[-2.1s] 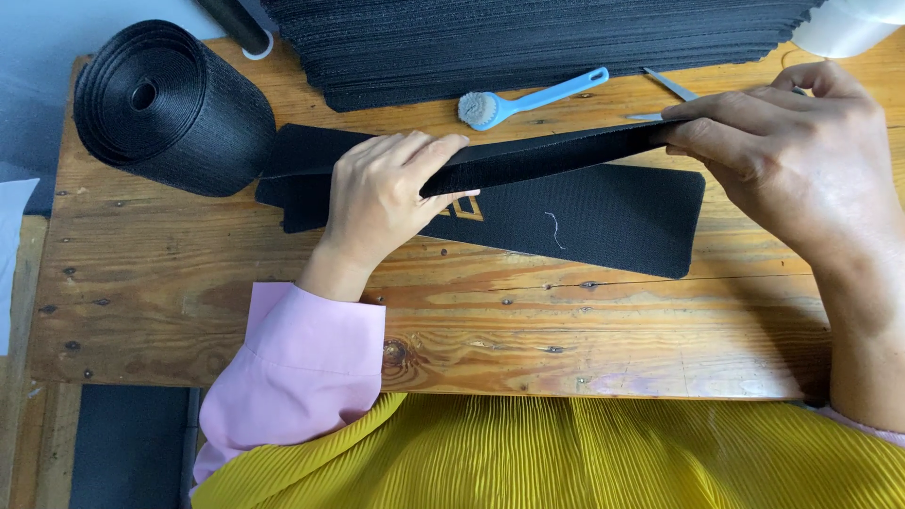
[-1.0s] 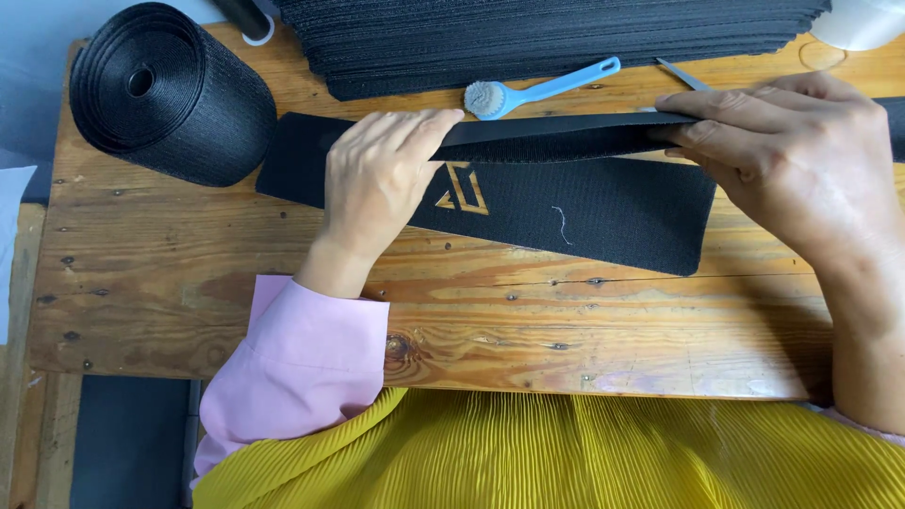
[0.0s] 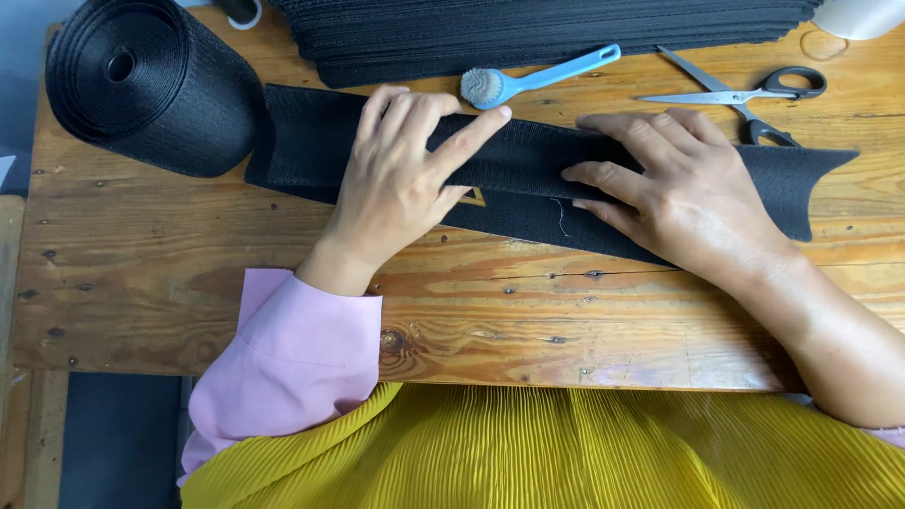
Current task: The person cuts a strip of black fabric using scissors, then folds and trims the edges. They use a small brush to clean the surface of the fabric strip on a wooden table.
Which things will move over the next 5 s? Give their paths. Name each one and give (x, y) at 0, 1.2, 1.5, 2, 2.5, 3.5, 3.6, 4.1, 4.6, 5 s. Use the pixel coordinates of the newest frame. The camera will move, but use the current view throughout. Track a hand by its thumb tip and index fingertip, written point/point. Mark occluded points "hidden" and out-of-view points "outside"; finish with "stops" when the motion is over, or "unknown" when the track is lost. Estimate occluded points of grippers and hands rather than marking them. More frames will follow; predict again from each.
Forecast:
plain black fabric strip: (544, 158) (527, 132) (504, 134) (511, 170) (499, 182) (494, 180) (495, 178) (493, 167) (494, 179) (487, 176)
small light blue brush: (537, 79) (537, 79) (537, 79) (537, 79) (537, 79) (537, 79) (536, 74) (574, 65) (589, 104) (682, 79)
left hand: (471, 185)/(502, 110) (453, 177)/(467, 122) (453, 182)/(466, 130) (446, 190)/(476, 171) (468, 228)/(471, 169) (507, 231)/(528, 150) (508, 231)/(530, 148) (514, 222)/(531, 140) (518, 227)/(515, 142) (523, 239)/(497, 146)
right hand: (571, 196)/(572, 170) (637, 244)/(640, 247) (598, 211)/(575, 195) (577, 230)/(575, 205) (586, 257)/(550, 209) (605, 89)/(583, 54) (597, 82)/(578, 44) (622, 67)/(624, 57) (628, 113)/(602, 67) (711, 84)/(702, 72)

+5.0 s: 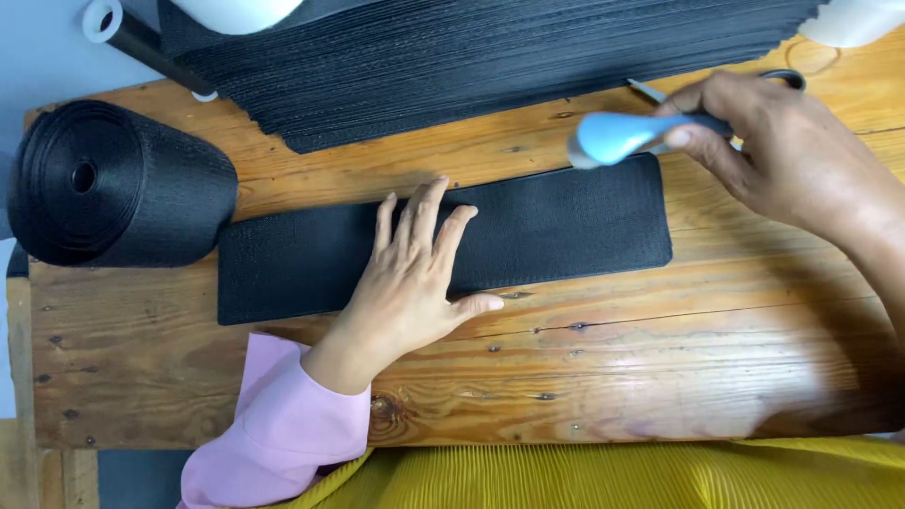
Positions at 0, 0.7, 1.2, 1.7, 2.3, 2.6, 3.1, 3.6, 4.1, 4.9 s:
plain black fabric strip: (460, 240) (459, 235) (464, 239) (466, 236) (463, 231) (458, 232) (461, 231) (458, 227) (457, 223) (451, 221)
small light blue brush: (651, 130) (675, 145) (678, 156) (676, 155) (689, 201) (700, 222) (628, 234) stops
left hand: (502, 301)/(467, 209) (499, 275)/(497, 203) (502, 277)/(501, 204) (505, 274)/(502, 203) (504, 276)/(500, 203) (504, 277)/(501, 202) (505, 275)/(502, 201) (606, 174)/(615, 154) (607, 149)/(612, 152) (606, 145)/(607, 149)
right hand: (680, 137)/(671, 121) (690, 154)/(687, 137) (696, 165)/(690, 147) (694, 166)/(692, 145) (711, 213)/(691, 197) (718, 231)/(697, 219) (636, 239)/(629, 227) (638, 239)/(637, 219) stops

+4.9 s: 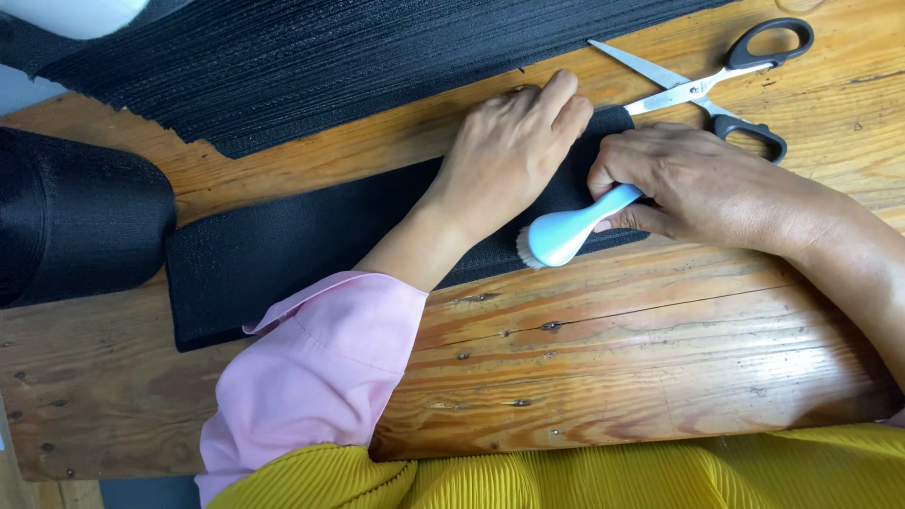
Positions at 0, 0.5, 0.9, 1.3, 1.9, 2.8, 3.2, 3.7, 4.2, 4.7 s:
left hand: (563, 118)/(564, 122) (539, 112)/(577, 104) (573, 121)/(601, 113) (593, 130)/(604, 128) (593, 135)/(610, 123) (584, 127)/(605, 118) (592, 124)/(620, 108) (585, 131)/(626, 125) (565, 103)/(621, 97) (504, 465)/(517, 493)

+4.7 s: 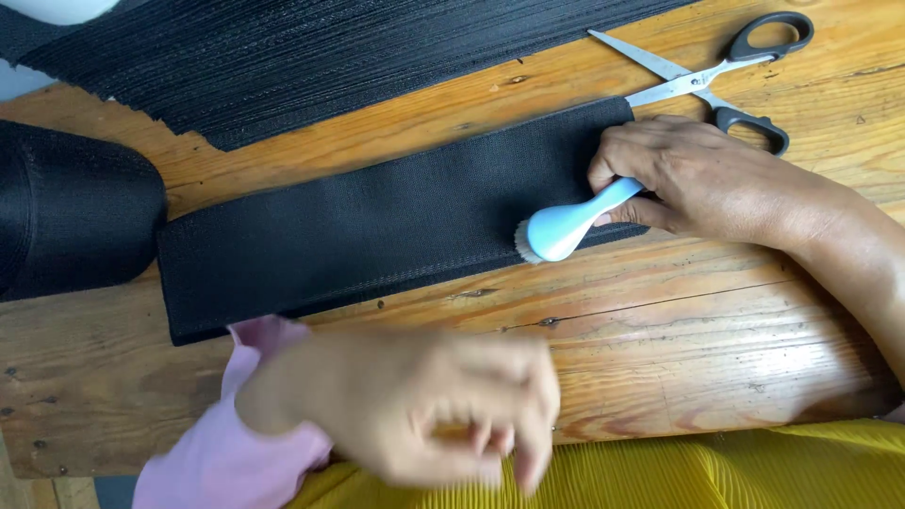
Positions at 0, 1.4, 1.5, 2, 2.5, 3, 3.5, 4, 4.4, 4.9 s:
small light blue brush: (593, 208) (674, 177) (693, 111) (709, 65) (649, 128) (667, 165) (727, 151) (733, 70) (766, 8) (790, 20)
left hand: (508, 462)/(521, 490) (445, 275)/(445, 191) (446, 275)/(447, 191) (445, 272)/(470, 209) (452, 269)/(472, 211) stops
right hand: (606, 211)/(610, 194) (694, 194)/(663, 175) (711, 132)/(695, 98) (710, 80)/(722, 48) (652, 162)/(643, 115) (683, 192)/(663, 167) (741, 163)/(721, 143) (723, 90)/(718, 87) (770, 34)/(752, 36) (767, 61)/(796, 33)

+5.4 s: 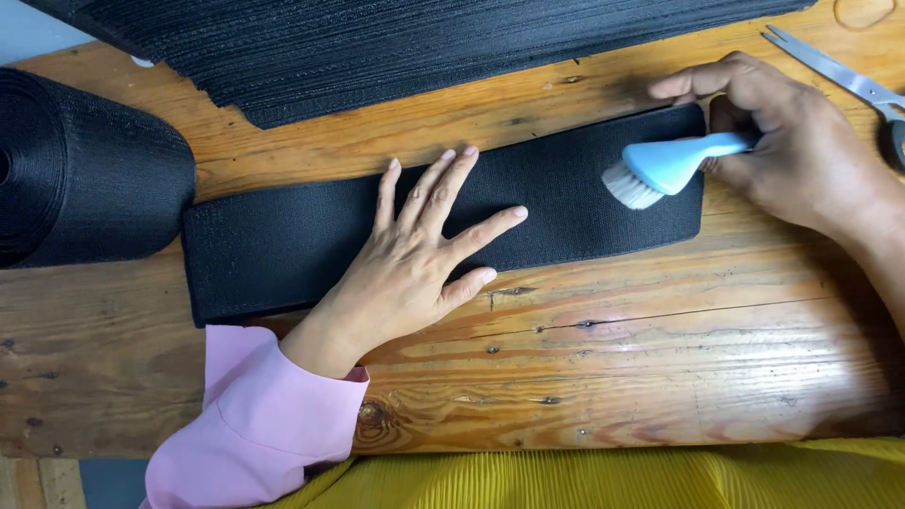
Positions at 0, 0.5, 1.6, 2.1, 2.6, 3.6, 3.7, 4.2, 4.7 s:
small light blue brush: (704, 147) (718, 110) (723, 113) (714, 158) (716, 175) (763, 151) (762, 91) (792, 68) (781, 150)
right hand: (714, 154)/(664, 94) (747, 118)/(716, 84) (781, 130)/(766, 83) (756, 91)/(706, 134) (745, 117)/(710, 159) (813, 78)/(770, 132) (842, 14)/(785, 62) outside/(827, 51) (810, 98)/(798, 127)

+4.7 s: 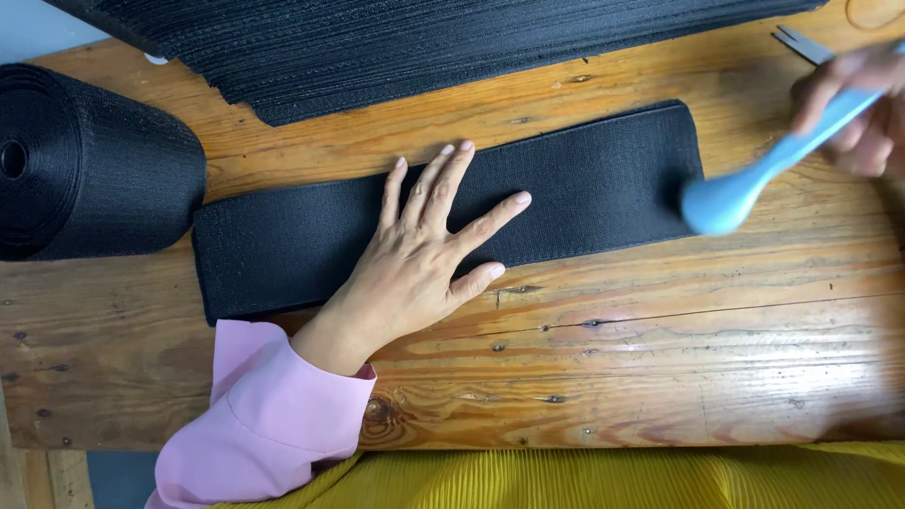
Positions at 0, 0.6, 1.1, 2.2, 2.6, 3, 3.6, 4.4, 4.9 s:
plain black fabric strip: (454, 211) (454, 211) (456, 211) (471, 212) (472, 211) (482, 223) (486, 221) stops
small light blue brush: (789, 150) (745, 106) (728, 90) (690, 100) (665, 143) (634, 190) (664, 111) (646, 146) (670, 109)
left hand: (501, 266)/(525, 197) (501, 267)/(525, 196) (502, 267)/(526, 198) (526, 268)/(521, 175) (512, 265)/(519, 178) (515, 276)/(510, 179) (512, 278)/(490, 168) (508, 275)/(474, 160) (502, 274)/(481, 164)
right hand: (818, 98)/(806, 127) (812, 40)/(749, 84) (794, 61)/(735, 72) (744, 68)/(700, 81) (707, 102)/(667, 128) (670, 163)/(632, 178) (718, 97)/(676, 103) (697, 127)/(680, 135) (721, 89)/(680, 96)

